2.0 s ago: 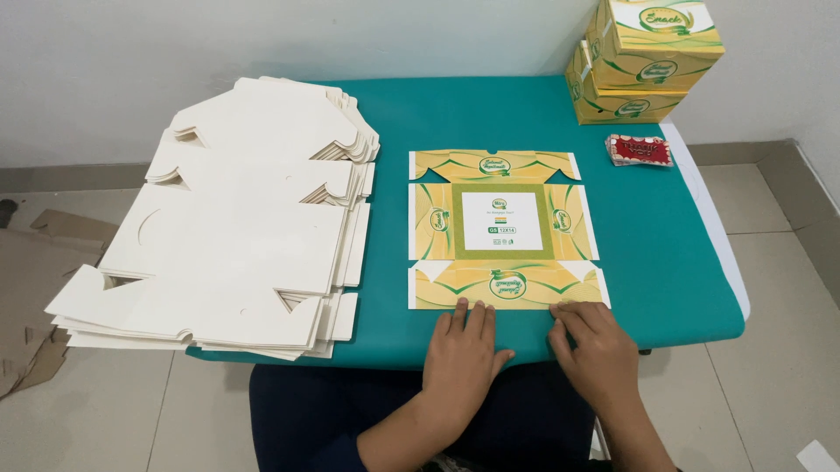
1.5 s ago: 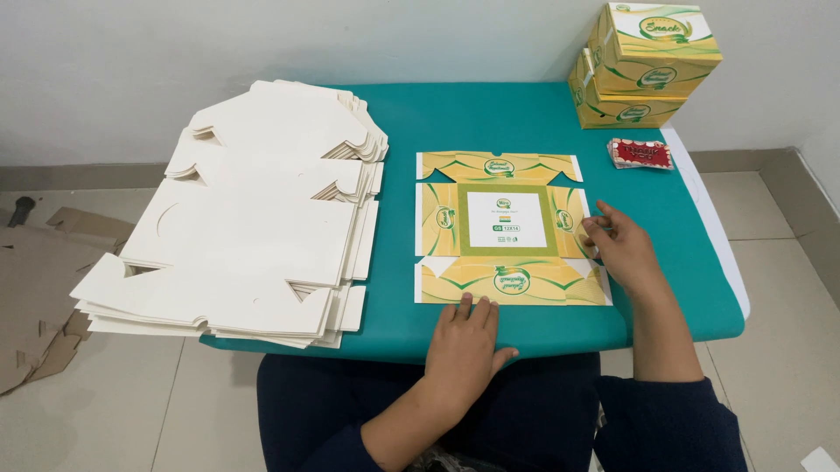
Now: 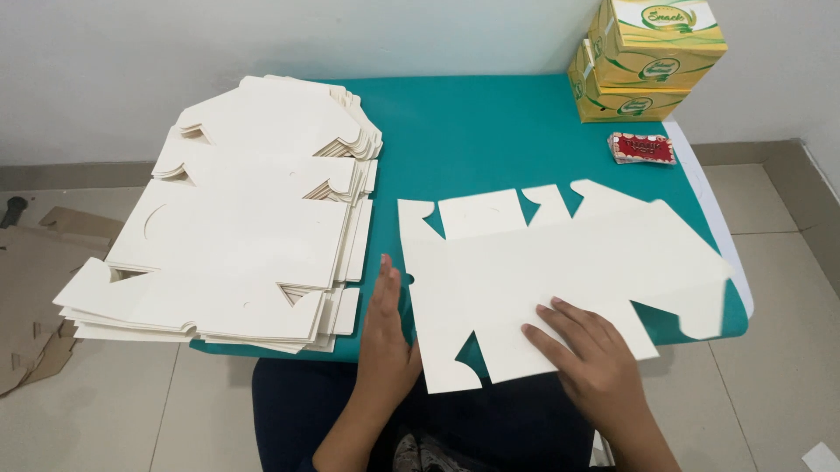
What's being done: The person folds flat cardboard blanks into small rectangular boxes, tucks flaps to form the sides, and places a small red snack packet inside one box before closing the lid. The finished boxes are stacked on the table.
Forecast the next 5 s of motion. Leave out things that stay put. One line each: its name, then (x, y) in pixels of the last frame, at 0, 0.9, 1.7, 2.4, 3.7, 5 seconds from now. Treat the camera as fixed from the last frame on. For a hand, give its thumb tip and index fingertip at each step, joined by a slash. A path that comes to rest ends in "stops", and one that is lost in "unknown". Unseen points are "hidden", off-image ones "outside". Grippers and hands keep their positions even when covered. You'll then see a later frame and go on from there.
yellow and white cardboard box blank: (545, 275) (534, 248) stops
left hand: (429, 320)/(394, 272) (417, 305)/(416, 295) (427, 338)/(426, 295) (437, 332)/(442, 294) (448, 327)/(457, 291) (467, 332)/(454, 290)
right hand: (566, 342)/(528, 327) (516, 326)/(501, 302) (442, 326)/(432, 303) (463, 329)/(449, 294) (487, 271)/(491, 277) (496, 297)/(490, 293)

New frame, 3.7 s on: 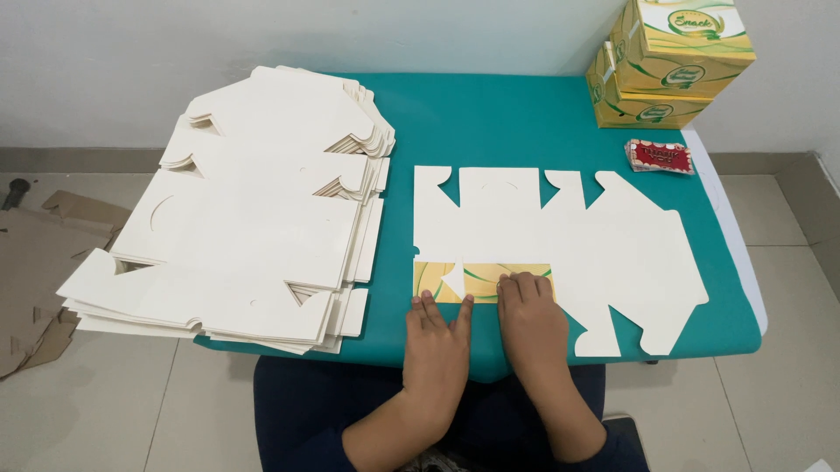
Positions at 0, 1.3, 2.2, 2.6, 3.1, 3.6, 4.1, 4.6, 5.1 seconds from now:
yellow and white cardboard box blank: (551, 256) (550, 257) (548, 255) (547, 255) (547, 255) (547, 256) (540, 258) (525, 258) (523, 257)
left hand: (458, 333)/(468, 297) (478, 339)/(465, 296) (483, 345)/(446, 297) (475, 337)/(440, 296) (487, 349)/(459, 296) (573, 399)/(556, 302) (565, 392)/(551, 299) (563, 398)/(533, 302) (554, 377)/(534, 305)
right hand: (502, 279)/(506, 285) (511, 306)/(505, 302) (523, 325)/(526, 299) (532, 325)/(526, 299) (499, 325)/(497, 293) (542, 324)/(531, 298) (550, 362)/(549, 317) (570, 305)/(597, 272) (551, 335)/(547, 309)

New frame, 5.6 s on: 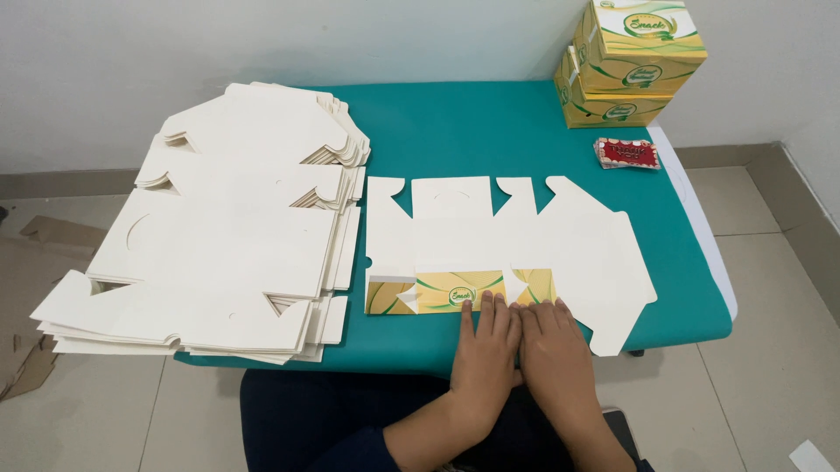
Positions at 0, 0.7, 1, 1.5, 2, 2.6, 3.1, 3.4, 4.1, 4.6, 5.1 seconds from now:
yellow and white cardboard box blank: (501, 258) (501, 256) (501, 255) (500, 258) (508, 256) (508, 248) (508, 247) (508, 249) (508, 248) (508, 249) (509, 242)
left hand: (529, 358)/(513, 306) (539, 384)/(514, 303) (541, 367)/(513, 302) (553, 373)/(570, 300) (563, 363)/(566, 308) (560, 370)/(561, 305) (561, 344)/(565, 307) (563, 353)/(565, 306) (559, 372)/(563, 304) (561, 367)/(560, 307) (564, 353)/(526, 316)
right hand: (523, 326)/(518, 310) (547, 330)/(542, 308) (547, 330)/(539, 309) (548, 374)/(547, 326) (577, 378)/(603, 321) (591, 304)/(610, 282) (565, 320)/(567, 307) (582, 318)/(575, 313) (618, 315)/(617, 319) (662, 315)/(651, 284) (635, 357)/(621, 338)

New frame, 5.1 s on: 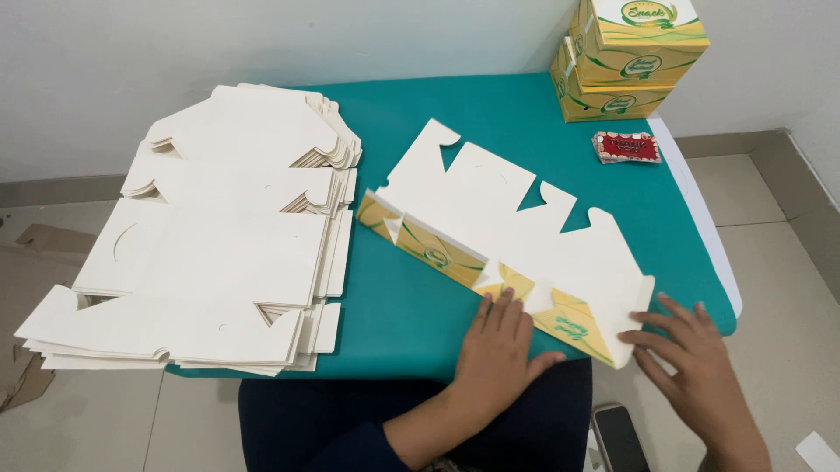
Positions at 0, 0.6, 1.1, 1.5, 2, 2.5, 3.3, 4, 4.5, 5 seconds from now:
yellow and white cardboard box blank: (505, 243) (474, 223) (473, 223) (473, 223) (473, 223) (475, 224) (493, 263) (533, 267) stops
left hand: (563, 357)/(524, 319) (431, 347)/(431, 342) (446, 377)/(437, 338) (466, 392)/(436, 340) (446, 378)/(435, 341) (483, 417)/(459, 329) (446, 379)/(467, 380) (375, 323)/(380, 280) (402, 323)/(398, 313) (416, 334)/(408, 313)
right hand: (637, 358)/(623, 339) (456, 352)/(453, 345) (448, 365)/(443, 342) (509, 353)/(496, 344) (460, 371)/(446, 352) (516, 361)/(500, 345) (515, 394)/(492, 366) (465, 319)/(448, 316) (446, 308)/(435, 304) (412, 334)/(408, 314)

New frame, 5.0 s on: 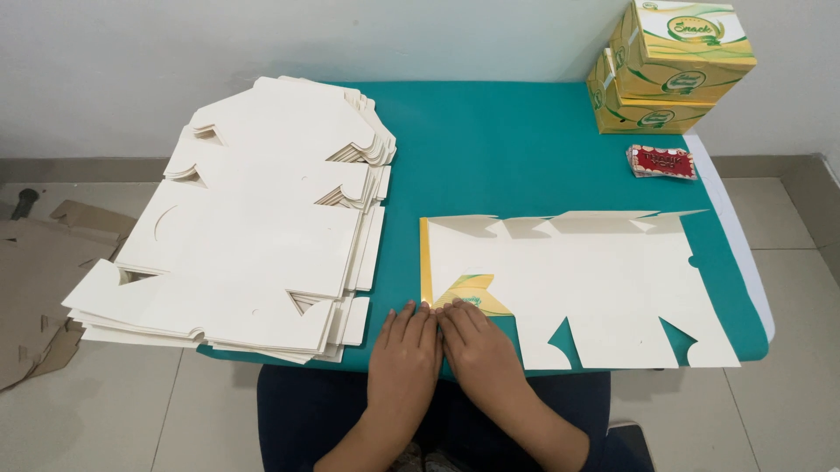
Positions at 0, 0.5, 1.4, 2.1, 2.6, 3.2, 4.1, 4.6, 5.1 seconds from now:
yellow and white cardboard box blank: (566, 275) (563, 273) (563, 274) (552, 288) (546, 286) (546, 285) (546, 282) (546, 283) (544, 276)
left hand: (441, 334)/(434, 313) (446, 337)/(430, 309) (507, 351)/(517, 307) (485, 355)/(498, 315) (498, 361)/(499, 316) (504, 363)/(499, 314) (505, 363)/(499, 313) (524, 372)/(541, 317) (534, 374)/(541, 318)
right hand: (438, 333)/(435, 313) (508, 337)/(495, 314) (504, 383)/(493, 337) (531, 321)/(543, 295) (518, 320)/(510, 299) (505, 357)/(503, 319) (528, 360)/(529, 323) (554, 379)/(534, 328) (579, 311)/(614, 285)

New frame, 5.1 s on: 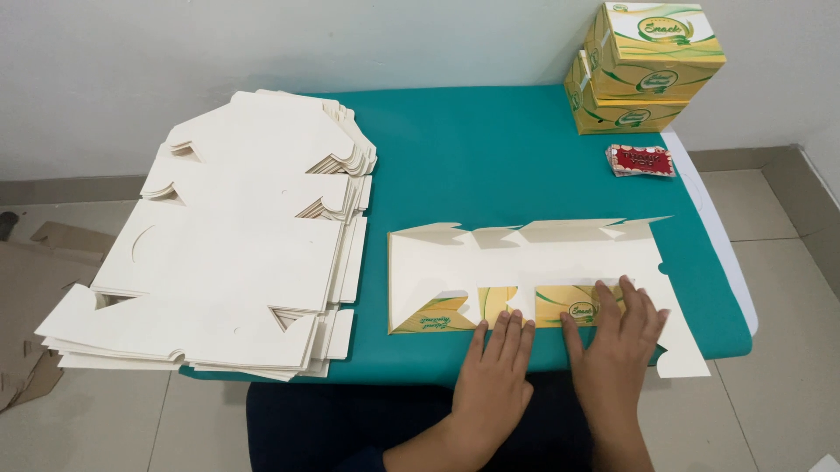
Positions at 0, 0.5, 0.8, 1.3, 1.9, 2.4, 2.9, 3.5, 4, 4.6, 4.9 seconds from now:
yellow and white cardboard box blank: (532, 279) (531, 280) (528, 278) (530, 276) (531, 275) (527, 275) (531, 275) (529, 272) (519, 257) (494, 247) (490, 249)
left hand: (526, 378)/(531, 321) (537, 379)/(536, 322) (539, 379)/(536, 320) (615, 362)/(627, 311) (610, 385)/(642, 320) (611, 372)/(632, 315) (620, 324)/(635, 269) (620, 304)/(594, 237) (569, 286)/(565, 292) (564, 286)/(574, 270) (563, 287)/(587, 258)
right hand: (567, 313)/(601, 286) (545, 327)/(547, 324) (607, 324)/(612, 320) (614, 358)/(609, 330) (662, 323)/(736, 300) (637, 336)/(650, 307) (636, 326)/(682, 296) (666, 334)/(680, 316) (656, 332)/(673, 322) (604, 279)/(613, 269) (603, 285)/(591, 277)

